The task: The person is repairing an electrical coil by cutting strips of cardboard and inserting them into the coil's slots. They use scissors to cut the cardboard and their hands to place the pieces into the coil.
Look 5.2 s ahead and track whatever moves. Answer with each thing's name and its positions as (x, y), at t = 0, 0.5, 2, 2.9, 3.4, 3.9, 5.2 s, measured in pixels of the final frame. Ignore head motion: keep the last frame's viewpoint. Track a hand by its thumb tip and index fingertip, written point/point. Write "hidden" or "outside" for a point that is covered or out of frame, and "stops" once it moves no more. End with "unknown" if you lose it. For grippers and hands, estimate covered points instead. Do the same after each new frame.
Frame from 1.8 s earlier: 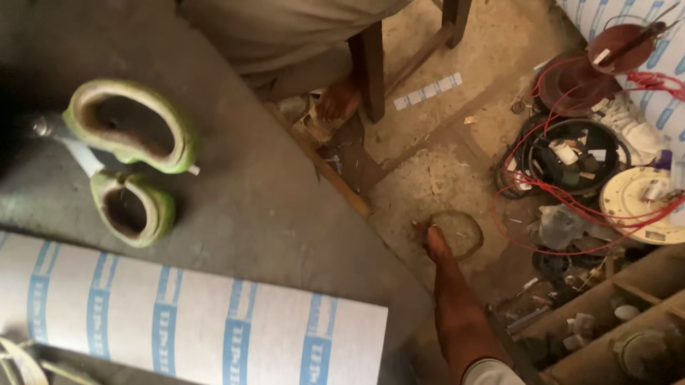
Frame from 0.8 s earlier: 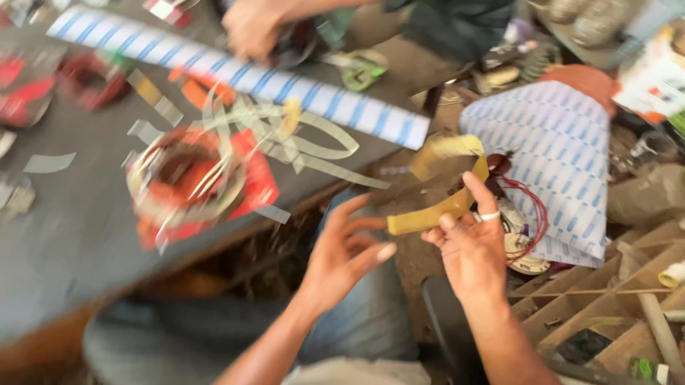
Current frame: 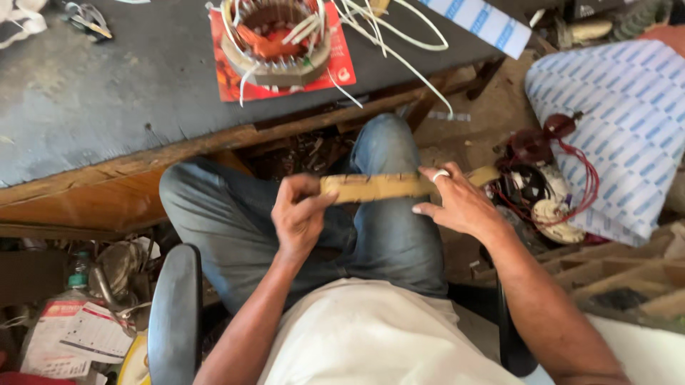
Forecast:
long tan cardboard strip: (407, 186) (506, 141) (384, 177) (388, 161) (363, 165) (403, 165) (400, 146)
small curved printed cardboard piece: (378, 6) (378, 6) (378, 6) (378, 6) (378, 6) (378, 6) (323, 194)
left hand: (325, 198)/(334, 192) (404, 231)/(366, 139) (273, 188)/(286, 192) (281, 195)/(296, 198) (282, 210)/(280, 218) (332, 192)/(327, 191) (304, 202)/(319, 193)
right hand: (416, 211)/(424, 169) (476, 158)/(463, 152) (419, 193)/(409, 149) (399, 107)/(400, 106) (434, 145)/(437, 124) (473, 57)/(470, 58) (355, 190)/(361, 179)

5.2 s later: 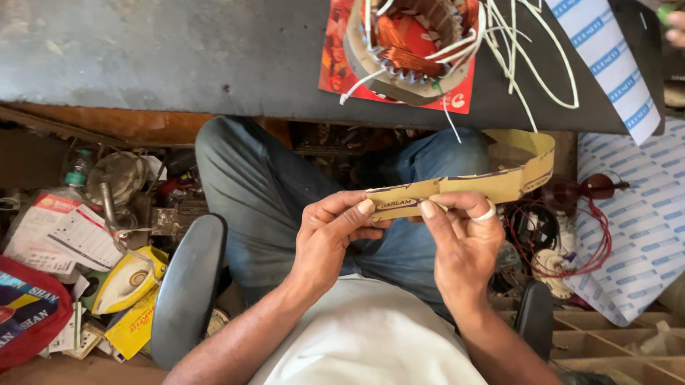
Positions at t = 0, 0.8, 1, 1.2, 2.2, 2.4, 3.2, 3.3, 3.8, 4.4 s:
long tan cardboard strip: (492, 187) (465, 171) (466, 165) (465, 165) (442, 157) (430, 154) (421, 190) (422, 189) (408, 186) (415, 181)
small curved printed cardboard piece: (394, 206) (365, 180) (363, 176) (359, 172) (354, 149) (337, 148) (345, 167) (345, 165) (330, 172) (336, 169)
left hand: (366, 202)/(382, 195) (345, 186)/(331, 181) (341, 180)/(329, 176) (340, 179)/(329, 174) (336, 159)/(311, 150) (320, 156)/(296, 148) (319, 173)/(300, 164) (320, 173)/(301, 165) (306, 179)/(285, 172) (314, 176)/(295, 168)
right hand: (425, 211)/(435, 203) (401, 182)/(405, 161) (395, 178)/(402, 156) (397, 174)/(401, 153) (378, 162)/(383, 139) (400, 195)/(398, 170) outside outside outside (656, 23)/(671, 18)

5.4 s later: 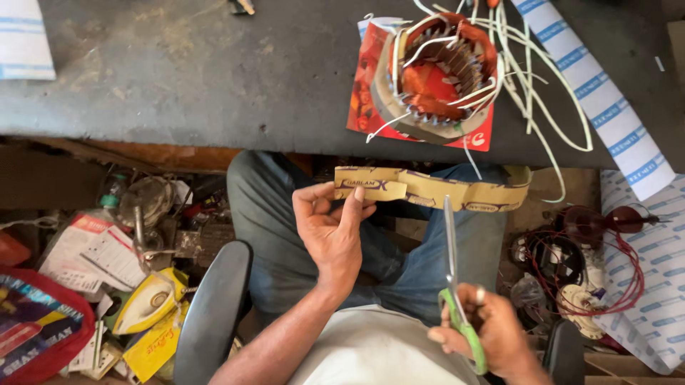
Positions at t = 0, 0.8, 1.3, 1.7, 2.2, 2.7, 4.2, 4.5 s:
long tan cardboard strip: (455, 195) (398, 182) (400, 184) (397, 184) (397, 183) (478, 203) stops
green-handled scissors: (454, 287) (341, 260) (344, 254) (343, 250) (345, 246) (441, 206) (616, 261) (585, 265)
small curved printed cardboard piece: (371, 190) (309, 195) (310, 197) (309, 196) (309, 196) (352, 242) (551, 264) (608, 202)
small tan cardboard piece: hidden hidden hidden hidden hidden (366, 236) (556, 259) (620, 204)
left hand: (357, 192)/(333, 186) (299, 201)/(281, 202) (300, 205)/(282, 206) (298, 204)/(280, 206) (297, 204)/(278, 205) (342, 235)/(323, 216) (528, 277)/(530, 247) (591, 216)/(585, 205)
right hand: (438, 337)/(439, 312) (329, 283)/(329, 280) (332, 276)/(336, 278) (332, 273)/(337, 276) (335, 270)/(341, 274) (395, 252)/(402, 223) (555, 267)/(571, 261) (538, 283)/(542, 266)

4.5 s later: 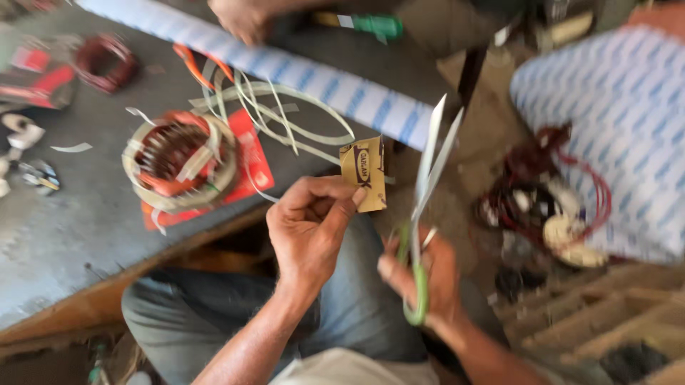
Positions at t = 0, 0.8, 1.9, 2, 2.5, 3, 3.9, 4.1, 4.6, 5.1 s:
green-handled scissors: (416, 225) (418, 234) (436, 216) (436, 215) (476, 189) (448, 203) (439, 206) (436, 210) (433, 209) (438, 205)
small curved printed cardboard piece: (362, 174) (407, 131) (455, 149) (455, 150) (405, 218) (384, 224) (384, 232) stops
small tan cardboard piece: (371, 171) (420, 122) (468, 141) (468, 142) (412, 212) (388, 217) stops
left hand: (357, 192)/(347, 187) (404, 163)/(402, 137) (441, 176)/(448, 153) (439, 177)/(446, 154) (382, 236)/(398, 216) (363, 203)/(352, 191) (367, 206)/(365, 196) (368, 213)/(363, 202) (363, 216)/(348, 216) (376, 227)/(371, 210)
right hand: (382, 263)/(390, 244) (396, 264)/(402, 256) (412, 232)/(418, 233) (411, 231)/(417, 232) (444, 222)/(440, 196) (404, 244)/(412, 222) (398, 251)/(408, 227) stops

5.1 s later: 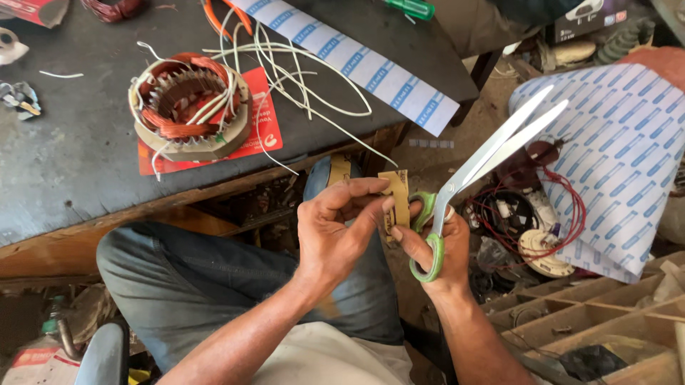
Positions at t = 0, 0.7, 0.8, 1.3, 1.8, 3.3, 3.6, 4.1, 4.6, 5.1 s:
green-handled scissors: (447, 192) (430, 208) (410, 217) (418, 224) (420, 224) (429, 224) (426, 231) (423, 130) (373, 57) (373, 57)
small curved printed cardboard piece: (392, 212) (369, 147) (374, 137) (406, 136) (411, 136) (399, 197) (385, 208) (317, 196) (290, 181) (268, 180)
small tan cardboard piece: (398, 200) (375, 135) (379, 125) (414, 125) (419, 126) (408, 189) (393, 200) (322, 190) (293, 171) (275, 145)
left hand: (387, 204)/(383, 187) (374, 172)/(357, 124) (380, 166)/(360, 112) (415, 169)/(397, 115) (412, 177)/(406, 123) (383, 222)/(407, 167) (371, 234)/(394, 181) (311, 221)/(308, 200) (289, 191)/(279, 192) (274, 195)/(258, 195)
right hand: (397, 231)/(411, 212) (389, 244)/(398, 218) (379, 256)/(387, 224) (389, 255)/(396, 241) (396, 243)/(405, 246) (414, 238)/(429, 246) (413, 237)/(429, 243) (427, 161)/(450, 137) (299, 142)/(298, 141) (276, 111)/(277, 112)

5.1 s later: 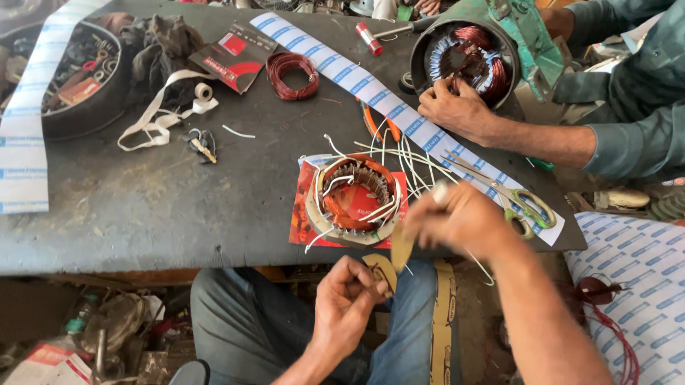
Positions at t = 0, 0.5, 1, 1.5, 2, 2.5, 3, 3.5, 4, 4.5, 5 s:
long tan cardboard strip: (443, 326) (443, 326) (443, 326) (443, 326) (450, 345) (407, 326) (425, 335) (420, 324) (420, 320) (423, 319) (428, 314)
small curved printed cardboard piece: (380, 272) (330, 321) (340, 326) (338, 336) (363, 370) (353, 333) (356, 335) (355, 325) (358, 322) (358, 321) (350, 315)
small tan cardboard piece: (401, 246) (368, 124) (361, 147) hidden hidden hidden hidden hidden hidden hidden (361, 149)
left hand: (382, 287)/(368, 283) (334, 331)/(317, 318) (342, 336)/(325, 323) (341, 345)/(336, 343) (362, 380)/(361, 379) (349, 345)/(338, 313) (342, 340)/(326, 309) (342, 333)/(328, 324) (342, 325)/(331, 321) (343, 324)/(328, 313) (359, 319)/(353, 309)
right hand: (411, 218)/(411, 218) (371, 114)/(368, 111) (358, 137)/(349, 133) (464, 286)/(473, 298) (427, 374)/(427, 371) (392, 336)/(386, 322) (374, 333)/(362, 329) (382, 329)/(370, 322) (385, 324)/(375, 318) (386, 323)/(375, 320) (385, 337)/(373, 312)

